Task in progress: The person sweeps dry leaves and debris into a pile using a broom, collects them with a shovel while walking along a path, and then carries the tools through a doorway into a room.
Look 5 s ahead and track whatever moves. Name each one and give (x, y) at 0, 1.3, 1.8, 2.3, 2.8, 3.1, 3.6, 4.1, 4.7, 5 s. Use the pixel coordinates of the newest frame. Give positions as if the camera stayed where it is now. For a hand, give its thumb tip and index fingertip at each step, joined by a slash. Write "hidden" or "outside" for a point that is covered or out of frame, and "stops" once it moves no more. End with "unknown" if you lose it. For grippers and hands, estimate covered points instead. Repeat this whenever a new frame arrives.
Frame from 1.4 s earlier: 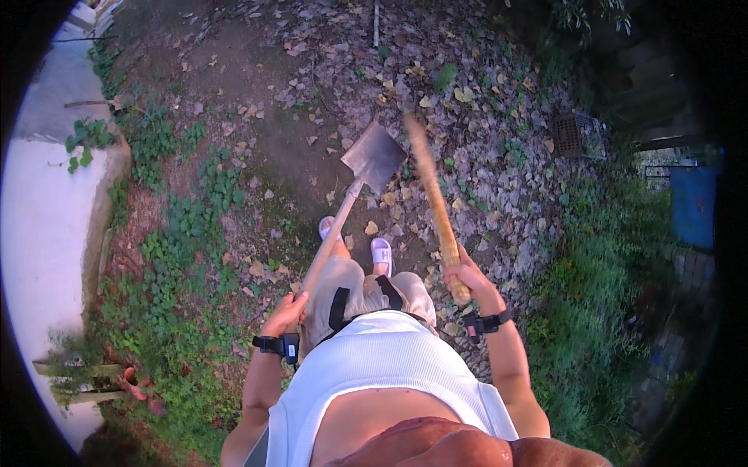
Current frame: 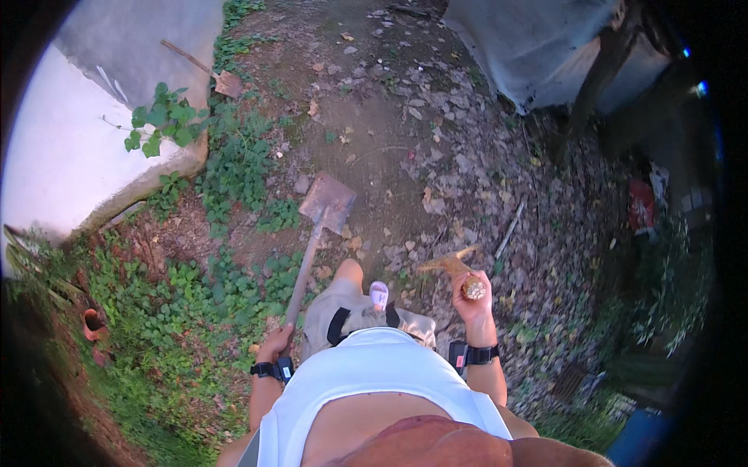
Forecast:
long-handled square metal shovel: (316, 236) (321, 13) outside outside outside outside outside outside outside outside
straw hand broom: (458, 270) outside outside outside outside outside outside outside stops
left hand: (293, 322)/(294, 333) (308, 33)/(306, 37) outside outside outside outside outside outside outside outside
right hand: (477, 271)/(466, 269) outside outside outside outside outside outside outside outside outside

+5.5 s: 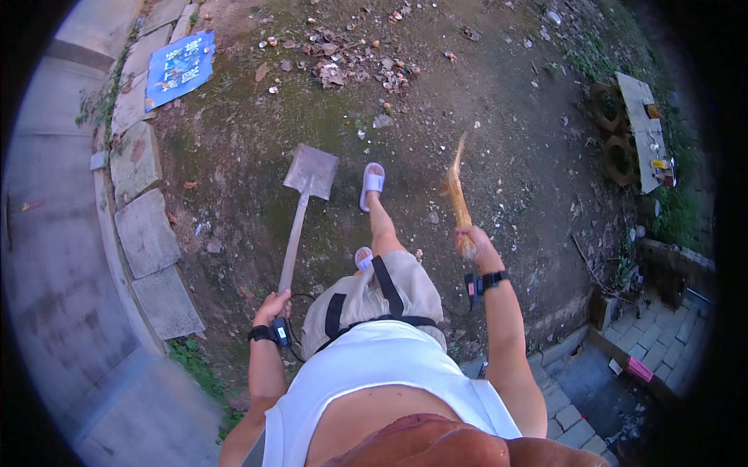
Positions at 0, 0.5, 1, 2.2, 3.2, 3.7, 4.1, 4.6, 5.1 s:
long-handled square metal shovel: (302, 207) (293, 111) (288, 82) (310, 63) (324, 45) (313, 50) (307, 42) (310, 33) (313, 27)
straw hand broom: (458, 201) (374, 71) (378, 32) (455, 25) outside outside outside outside outside
pile of dry leaves and debris: (354, 63) (354, 63) (354, 63) (354, 63) (354, 63) (354, 63) (326, 51) (316, 44) (316, 44)
left hand: (288, 290)/(287, 298) (271, 176)/(269, 187) (260, 132)/(256, 143) (277, 97)/(273, 104) (309, 60)/(307, 63) (307, 70)/(306, 74) (303, 57)/(301, 57) (319, 35)/(317, 38) (335, 21)/(335, 24)
right hand: (455, 227)/(458, 229) (359, 91)/(361, 91) (385, 63)/(389, 59) (441, 43)/(444, 44) (433, 16)/(441, 15) outside (392, 4)/(393, 1) outside outside

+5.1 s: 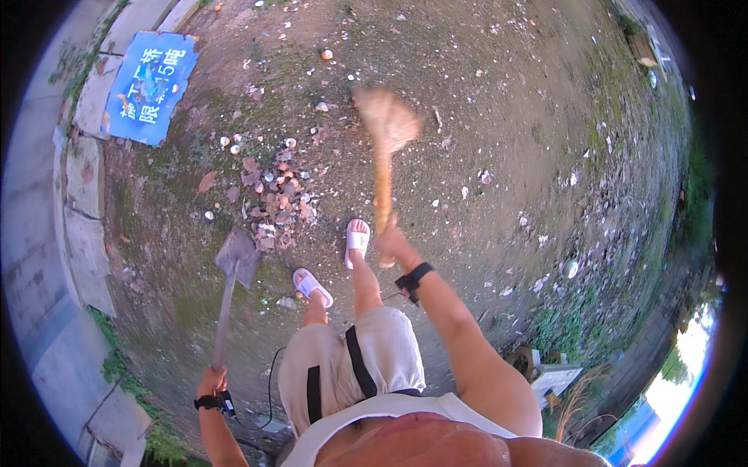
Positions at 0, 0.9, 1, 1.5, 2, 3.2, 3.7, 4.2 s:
long-handled square metal shovel: (228, 291) (217, 293) (216, 297) (217, 311) (217, 309) (226, 316) (234, 331) (253, 335)
straw hand broom: (383, 161) (346, 80) (323, 97) (253, 215) (237, 187) (257, 267) (327, 244) (258, 217)
pile of dry leaves and debris: (275, 196) (275, 196) (275, 196) (238, 227) (255, 215) (249, 233) (249, 255) (246, 256)
left hand: (224, 368)/(222, 375) (220, 378)/(217, 379) (221, 382)/(219, 383) (234, 385)/(234, 389) (236, 386)/(236, 389) (247, 385)/(248, 392) (259, 390)/(259, 395) (266, 394)/(266, 399)
right hand: (377, 237)/(394, 218) (353, 128)/(363, 116) (342, 162)/(353, 138) (336, 282)/(320, 236) (290, 237)/(277, 202) (304, 308)/(318, 309) (399, 312)/(397, 288) (318, 257)/(303, 229)

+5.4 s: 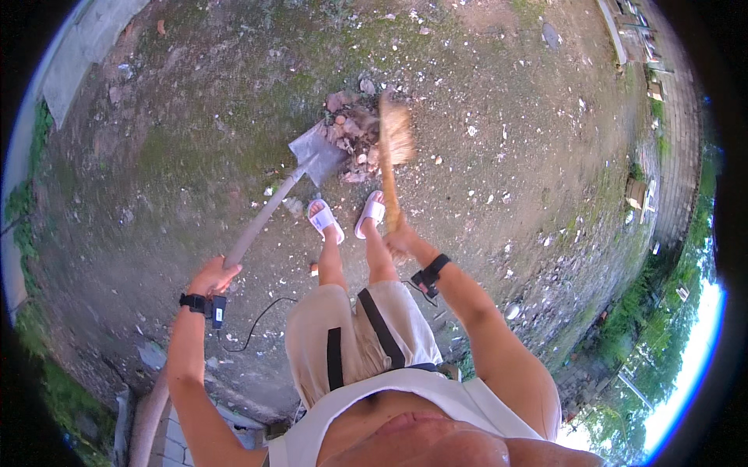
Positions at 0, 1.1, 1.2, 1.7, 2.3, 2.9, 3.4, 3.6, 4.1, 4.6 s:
long-handled square metal shovel: (276, 200) (277, 226) (277, 226) (276, 225) (280, 223) (309, 224) (315, 235) stops
straw hand broom: (389, 166) (410, 223) (408, 228) (370, 198) (446, 183) (415, 176) (341, 118) (383, 143) (438, 122) (365, 189)
pile of dry leaves and debris: (354, 133) (333, 138) (333, 139) (331, 137) (331, 123) (333, 129) (335, 140) (335, 148) (340, 135) (318, 167)
left hand: (239, 270)/(229, 273) (253, 290)/(243, 292) (252, 290)/(242, 292) (251, 294)/(241, 295) (256, 295)/(245, 296) (302, 310)/(294, 316) (315, 313)/(309, 319) (321, 311)/(312, 316) (313, 311)/(304, 315) (311, 311)/(303, 313)
right hand: (388, 236)/(400, 218) (425, 305)/(426, 284) (421, 306)/(423, 288) (365, 254)/(367, 242) (450, 266)/(455, 246) (457, 259)/(452, 227) (411, 159)/(391, 132) (457, 187)/(438, 162) (464, 180)/(459, 157) (433, 256)/(420, 221)

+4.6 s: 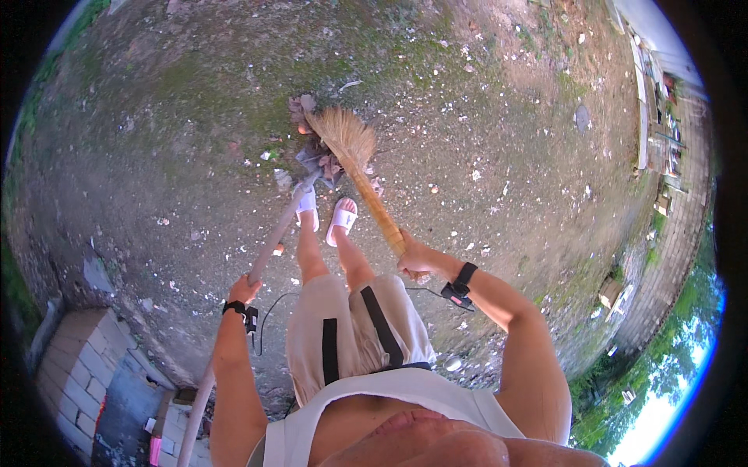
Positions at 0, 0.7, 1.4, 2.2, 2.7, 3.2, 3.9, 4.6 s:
long-handled square metal shovel: (292, 209) (293, 229) (136, 258) (67, 263) (42, 262) (26, 250) hidden hidden
straw hand broom: (360, 179) (350, 191) (101, 221) (33, 232) (20, 237) hidden hidden hidden
pile of dry leaves and debris: (324, 142) (305, 169) (83, 228) (36, 251) (24, 257) hidden hidden hidden
left hand: (261, 282)/(252, 281) (284, 315)/(278, 314) (189, 348)/(191, 343) (101, 319)/(111, 320) (59, 297)/(66, 299) (36, 277)/(39, 279) (17, 265)/(20, 265) unknown
right hand: (401, 267)/(400, 229) (416, 278)/(408, 233) (214, 322)/(168, 244) (41, 226)/(34, 209) (18, 222)/(18, 213) unknown

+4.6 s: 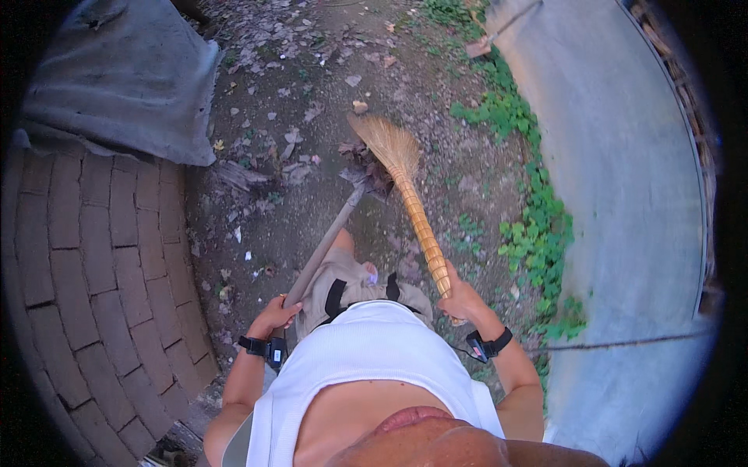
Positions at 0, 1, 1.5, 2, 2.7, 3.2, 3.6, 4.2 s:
long-handled square metal shovel: (338, 222) outside outside outside outside outside outside outside
straw hand broom: (410, 198) outside outside outside outside outside outside outside
pile of dry leaves and debris: (367, 165) outside outside outside outside outside outside outside
left hand: (302, 306)/(298, 306) (321, 10)/(317, 14) outside outside outside outside outside outside
right hand: (445, 301)/(451, 259) outside outside outside outside outside outside outside

